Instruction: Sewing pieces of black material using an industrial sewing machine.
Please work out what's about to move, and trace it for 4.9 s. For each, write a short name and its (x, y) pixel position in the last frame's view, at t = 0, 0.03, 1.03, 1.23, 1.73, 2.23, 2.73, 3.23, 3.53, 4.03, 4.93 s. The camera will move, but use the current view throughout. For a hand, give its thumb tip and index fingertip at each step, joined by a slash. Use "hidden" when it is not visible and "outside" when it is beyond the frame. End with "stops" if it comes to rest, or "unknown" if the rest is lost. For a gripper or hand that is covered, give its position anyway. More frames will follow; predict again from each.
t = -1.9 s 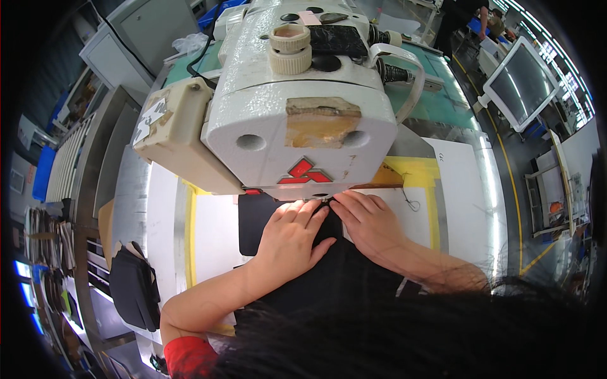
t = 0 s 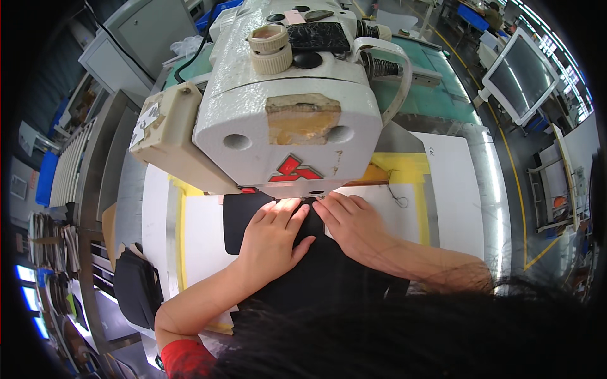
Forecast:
large black fabric panel: (294, 263) (295, 263) (288, 216) (317, 214) (371, 208) (553, 254) (471, 308) hidden hidden hidden hidden
small rounded black fabric piece: (136, 287) (136, 287) (136, 287) (136, 287) (136, 287) (136, 287) (136, 287) (136, 287) (134, 293) (134, 285) (234, 259)
left hand: (308, 239)/(307, 205) (307, 239)/(306, 205) (268, 227)/(278, 213) (279, 227)/(287, 213) (281, 223)/(287, 211) (272, 212)/(277, 202) (273, 215)/(279, 204) (262, 271)/(266, 260) (142, 278)/(134, 278) (139, 275)/(135, 276) (241, 219)/(231, 198)
right hand: (328, 227)/(320, 203) (327, 227)/(319, 203) (313, 246)/(308, 237) (335, 239)/(330, 226) (410, 223)/(406, 203) (565, 267)/(569, 259) (485, 309)/(482, 307) (365, 235)/(364, 230) (323, 244)/(321, 242) (323, 241)/(321, 239) (322, 250)/(316, 244)

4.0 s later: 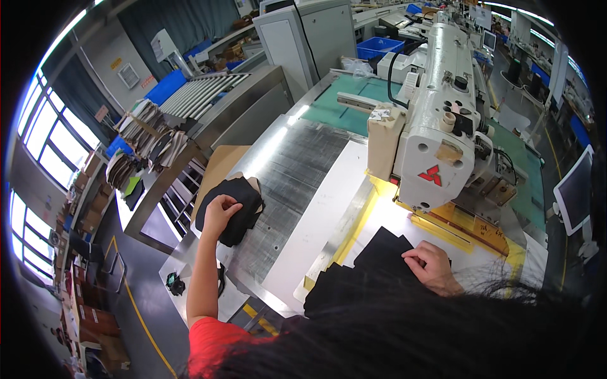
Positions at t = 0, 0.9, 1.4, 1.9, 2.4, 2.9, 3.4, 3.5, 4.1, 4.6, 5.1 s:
small rounded black fabric piece: (229, 208) (337, 237) (368, 223) (437, 234) (442, 229) stops
left hand: (240, 204)/(234, 203) (361, 213)/(361, 196) (376, 195)/(374, 186) (413, 263)/(427, 238) (418, 260)/(428, 230) (418, 262)/(427, 231) stops
right hand: (406, 259)/(407, 257) (403, 265)/(402, 258) (395, 234)/(395, 227) (458, 260)/(460, 247) (439, 264)/(454, 240) (438, 267)/(454, 245) stops

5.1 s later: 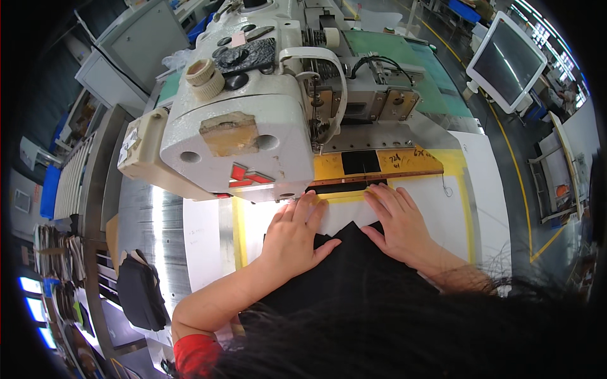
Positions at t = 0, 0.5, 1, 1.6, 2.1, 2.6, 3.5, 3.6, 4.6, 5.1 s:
large black fabric panel: (346, 271) (346, 271) (348, 276) (339, 291) (345, 251) (339, 245) (345, 243) (344, 242) (336, 239) (337, 240)
left hand: (336, 240)/(322, 200) (344, 257)/(336, 231) (327, 282)/(314, 258) (315, 292)/(304, 286) (328, 236)/(320, 216) (325, 235)/(315, 201) (330, 239)/(316, 201) (329, 239)/(315, 201) stops
right hand: (364, 228)/(369, 194) (393, 236)/(395, 217) (371, 259)/(366, 243) (355, 283)/(347, 274) (335, 204)/(337, 194) (330, 192)/(333, 183) (341, 186)/(350, 175) (352, 185)/(360, 174) (346, 228)/(348, 196) (348, 227)/(351, 194)

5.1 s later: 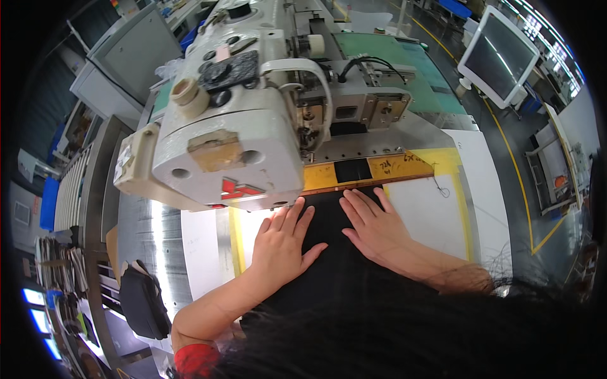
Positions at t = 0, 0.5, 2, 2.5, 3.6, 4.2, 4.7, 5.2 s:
large black fabric panel: (334, 246) (339, 248) (332, 252) (337, 254) (351, 258) stops
left hand: (322, 245)/(309, 206) (326, 245)/(311, 209) (316, 243)/(305, 209) (311, 244)/(300, 212) (369, 234)/(363, 202) (373, 239)/(364, 203) unknown
right hand: (345, 233)/(346, 200) (352, 230)/(352, 199) (347, 231)/(345, 200) (366, 236)/(360, 209) (376, 225)/(369, 199) stops

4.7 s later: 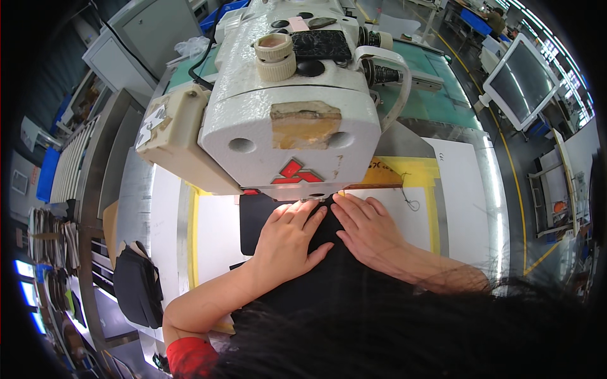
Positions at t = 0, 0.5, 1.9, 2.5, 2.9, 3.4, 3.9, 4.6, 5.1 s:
large black fabric panel: (303, 261) (303, 261) (301, 234) (330, 234) (305, 246) (299, 244) (387, 188) (512, 297) hidden
right hand: (339, 234)/(337, 205) (338, 235)/(336, 206) (318, 248)/(315, 240) (357, 265)/(341, 237) (335, 297)/(311, 286) (330, 298)/(305, 285) (462, 191)/(458, 169) (513, 312)/(517, 304) (469, 322)/(478, 311)

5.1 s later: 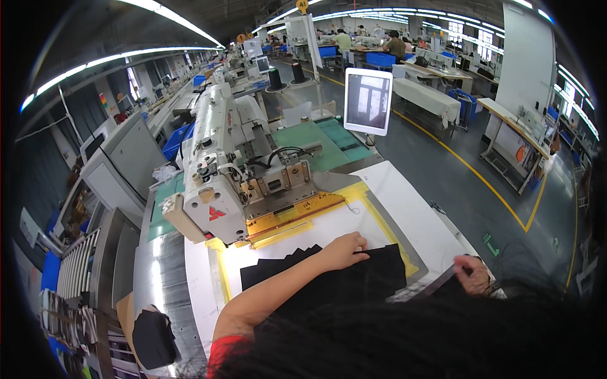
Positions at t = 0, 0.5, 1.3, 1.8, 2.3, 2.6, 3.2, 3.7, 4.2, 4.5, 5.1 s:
small rounded black fabric piece: (153, 338) (153, 338) (153, 338) (153, 338) (153, 338) (153, 338) (153, 338) (152, 331) (157, 336) (145, 316) (246, 297)
left hand: (366, 256)/(361, 248) (264, 290)/(266, 279) (243, 278)/(239, 261) (227, 312)/(222, 299) (241, 308)/(238, 295) (236, 313)/(234, 299) (237, 319)/(236, 306) (170, 328)/(163, 325) (147, 330)/(148, 332) (124, 309)/(128, 312) (249, 277)/(242, 269)
right hand: (453, 277)/(455, 265) (369, 328)/(357, 319) (299, 266)/(289, 255) (417, 254)/(403, 262) (366, 273)/(329, 282) (306, 286)/(266, 298) (274, 308)/(229, 324) (271, 275)/(281, 281) (299, 277)/(288, 264) (296, 304)/(278, 285) (271, 282)/(263, 281)

